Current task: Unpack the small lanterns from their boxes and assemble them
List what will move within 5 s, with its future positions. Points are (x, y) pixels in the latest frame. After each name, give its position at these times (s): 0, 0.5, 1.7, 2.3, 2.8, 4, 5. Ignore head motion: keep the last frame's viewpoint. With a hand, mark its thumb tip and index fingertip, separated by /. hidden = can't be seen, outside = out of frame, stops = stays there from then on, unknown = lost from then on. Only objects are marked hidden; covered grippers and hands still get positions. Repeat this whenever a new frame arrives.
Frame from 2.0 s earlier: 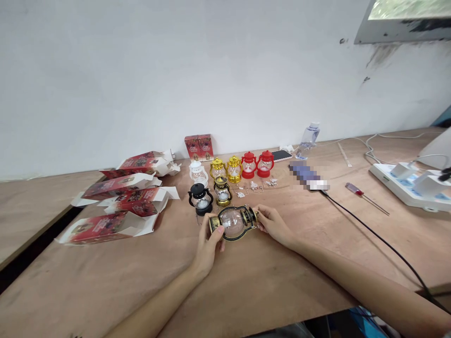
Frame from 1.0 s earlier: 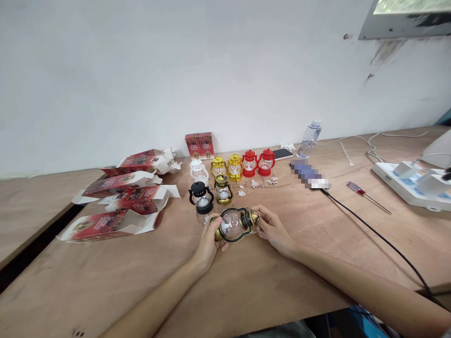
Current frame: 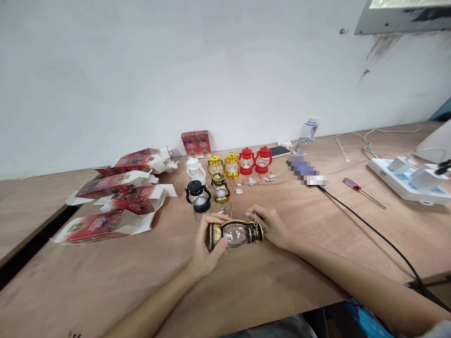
bronze lantern: (235, 234) (229, 223) (233, 225) (234, 222) (227, 217) (230, 220) (230, 225)
thin wire lantern handle: (259, 222) (253, 208) (253, 209) (252, 202) (249, 204) (245, 206) (245, 206)
small white battery cover: hidden hidden hidden hidden hidden (230, 218) (241, 221)
left hand: (229, 237)/(222, 227) (223, 225)/(216, 220) (233, 242)/(238, 215) (228, 229)/(229, 215) (216, 214)/(220, 216) (239, 238)/(228, 216) (233, 237)/(224, 220)
right hand: (247, 214)/(247, 222) (253, 202)/(256, 211) (257, 207)/(262, 222) (257, 196)/(254, 204) (252, 212)/(258, 222) (253, 235)/(249, 207) (258, 204)/(258, 208)

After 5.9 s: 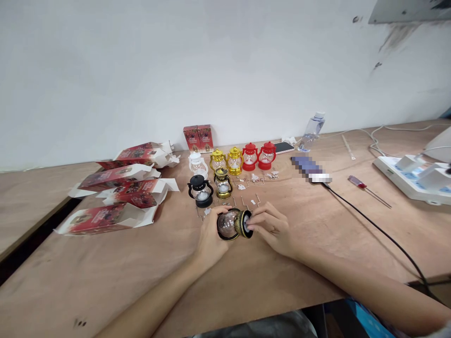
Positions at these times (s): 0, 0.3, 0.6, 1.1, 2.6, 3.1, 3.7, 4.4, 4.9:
right hand: (251, 225)/(248, 226) (251, 225)/(249, 226) (251, 224)/(251, 225) (251, 225)/(249, 222) (250, 230)/(249, 225) (253, 231)/(250, 229) (256, 221)/(247, 215) stops

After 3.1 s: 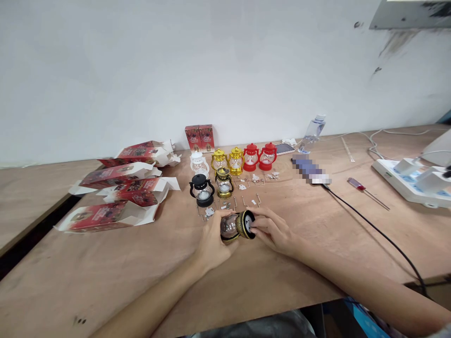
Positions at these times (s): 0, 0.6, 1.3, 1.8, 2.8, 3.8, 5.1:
left hand: (231, 239)/(234, 216) (232, 240)/(234, 219) (231, 235)/(229, 215) (230, 231)/(227, 212) (232, 230)/(229, 209) (225, 233)/(232, 211) (229, 233)/(232, 211)
right hand: (254, 230)/(251, 229) (257, 220)/(249, 214) (257, 219)/(245, 214) (254, 223)/(247, 216) (254, 222)/(252, 220) (250, 223)/(249, 226) (250, 222)/(250, 224)

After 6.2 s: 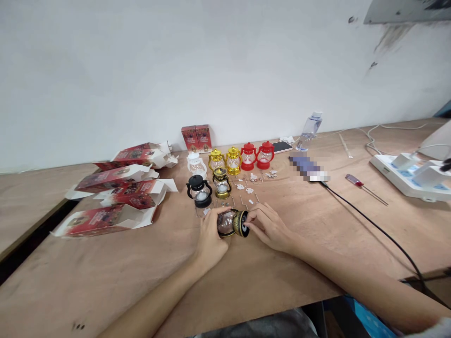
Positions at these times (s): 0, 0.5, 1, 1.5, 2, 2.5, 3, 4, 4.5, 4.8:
bronze lantern: (233, 223) (233, 222) (234, 221) (234, 222) (234, 221) (234, 221) (232, 218) (231, 217) stops
right hand: (248, 221)/(249, 224) (250, 221)/(247, 220) (252, 219)/(250, 223) (253, 218)/(251, 223) (251, 219)/(248, 220) (250, 217)/(250, 221) (255, 200)/(258, 204) (240, 275)/(229, 269) (252, 227)/(249, 231) (251, 200)/(252, 204)

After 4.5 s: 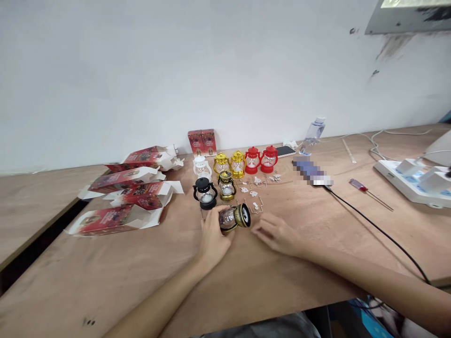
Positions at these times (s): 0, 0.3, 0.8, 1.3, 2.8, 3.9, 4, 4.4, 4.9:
bronze lantern: (234, 218) (234, 217) (244, 215) (197, 169) (242, 166) (254, 185) (255, 185) (256, 186) (254, 188)
left hand: (229, 229)/(229, 210) (228, 229)/(229, 211) (245, 218)/(260, 223) (213, 179)/(198, 159) (245, 173)/(236, 157) (264, 187)/(259, 174) (265, 187)/(259, 174) (265, 189)/(263, 176) (259, 188)/(262, 167)
right hand: (257, 230)/(254, 233) (256, 203)/(257, 207) (247, 210)/(240, 213) (257, 190)/(255, 183) (254, 194)/(246, 194) (252, 224)/(247, 207) (252, 224)/(246, 209) (252, 223)/(246, 212) (269, 165)/(264, 164)

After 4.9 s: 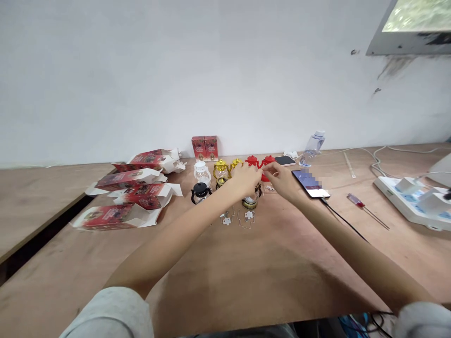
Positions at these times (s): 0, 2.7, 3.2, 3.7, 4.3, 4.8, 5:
left hand: (255, 195)/(259, 176) (256, 226)/(255, 228) (256, 226)/(255, 229) (255, 225)/(255, 229) (255, 222)/(255, 225) (265, 235)/(263, 240) (267, 237)/(266, 241)

